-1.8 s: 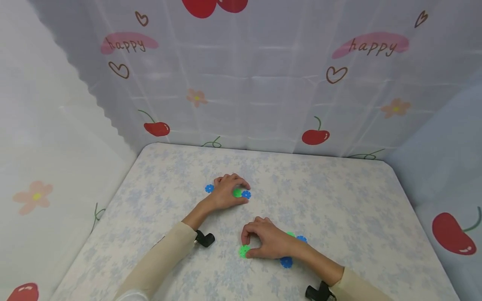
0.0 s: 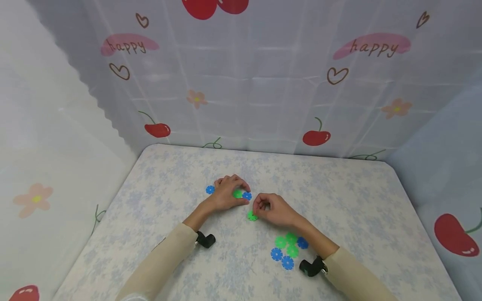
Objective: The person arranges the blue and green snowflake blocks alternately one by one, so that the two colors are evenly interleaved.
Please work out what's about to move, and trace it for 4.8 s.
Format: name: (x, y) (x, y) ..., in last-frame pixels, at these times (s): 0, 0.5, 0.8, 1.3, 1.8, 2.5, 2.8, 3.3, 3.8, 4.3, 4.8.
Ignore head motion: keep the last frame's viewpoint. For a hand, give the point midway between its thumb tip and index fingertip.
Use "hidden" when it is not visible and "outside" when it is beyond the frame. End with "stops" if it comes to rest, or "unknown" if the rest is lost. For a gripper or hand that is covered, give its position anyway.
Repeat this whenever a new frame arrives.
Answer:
green snowflake block: (252, 216) (254, 209) (257, 203) (257, 198) stops
blue snowflake block: (276, 253) (276, 253) (276, 253) (276, 253) (276, 253) (276, 253) (276, 253) (276, 253) (275, 251) (275, 250) (272, 235)
left hand: (251, 197) (251, 197) (251, 197) (251, 197) (251, 196) (251, 196) (251, 196) (255, 197) (261, 198) stops
right hand: (256, 211) (258, 204) (260, 199) (259, 194) (258, 198) (259, 201) (267, 218) (277, 249) (276, 249) (276, 247) (275, 232)

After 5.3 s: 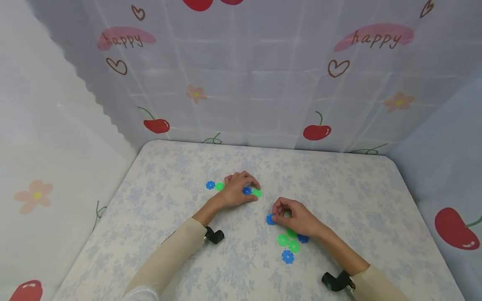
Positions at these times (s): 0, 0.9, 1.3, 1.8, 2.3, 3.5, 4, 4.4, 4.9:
blue snowflake block: (271, 219) (269, 202) (268, 196) stops
green snowflake block: (283, 239) (283, 239) (283, 239) (283, 239) (283, 239) (283, 239) (284, 240) (283, 236) (280, 225)
left hand: (261, 194) (261, 194) (261, 194) (260, 194) (260, 194) (267, 193) (272, 196) stops
right hand: (274, 217) (272, 199) (270, 193) (268, 192) (269, 193) (280, 230) (283, 239) (283, 236) (282, 223)

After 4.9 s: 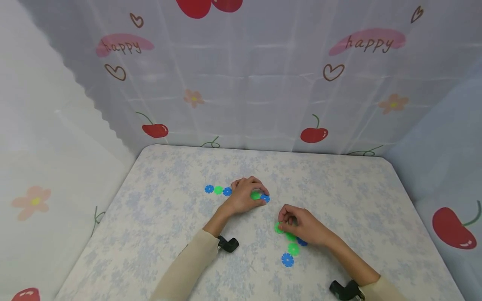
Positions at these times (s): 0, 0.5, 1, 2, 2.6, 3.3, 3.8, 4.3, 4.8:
green snowflake block: (279, 227) (279, 220) (277, 214) (275, 200) stops
right hand: (281, 225) (280, 216) (279, 210) (278, 196) (276, 199) (278, 200) (284, 221) (286, 250) (288, 261)

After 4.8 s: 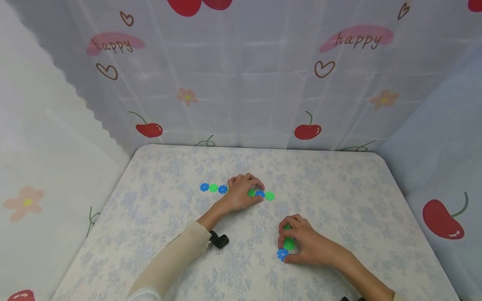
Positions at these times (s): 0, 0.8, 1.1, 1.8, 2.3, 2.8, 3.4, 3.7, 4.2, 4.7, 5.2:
blue snowflake block: (282, 254) (278, 235) (277, 230) (277, 223) (278, 214) (279, 208) (279, 198) stops
right hand: (283, 256) (280, 233) (280, 229) (280, 220) (281, 213) (282, 206) (282, 196) (283, 194) (281, 196) (281, 195) (285, 204)

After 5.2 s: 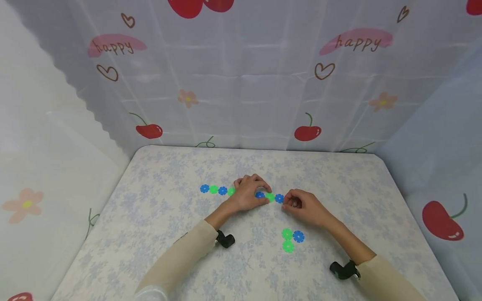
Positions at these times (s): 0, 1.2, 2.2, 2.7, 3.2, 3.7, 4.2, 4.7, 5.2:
green snowflake block: (287, 234) (287, 233) (290, 215) (291, 209) (291, 203) stops
left hand: (272, 197) (284, 199) stops
right hand: (285, 206) (289, 230) (293, 212) (295, 206) (294, 200) (293, 197) (292, 200) (291, 199) (297, 216)

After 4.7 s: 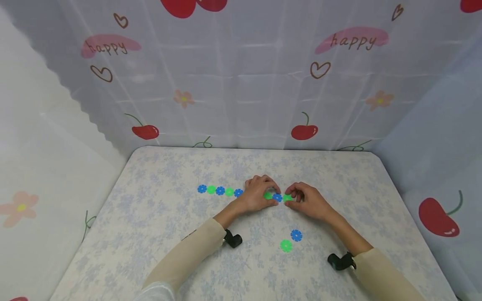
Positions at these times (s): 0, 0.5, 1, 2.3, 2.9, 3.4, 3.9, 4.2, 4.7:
blue snowflake block: (297, 236) (297, 236) (296, 235) (299, 219) (299, 210) (299, 202) stops
right hand: (288, 199) (295, 215) (297, 235) (302, 216) (302, 207) (302, 199) (302, 198) (301, 197) (298, 200)

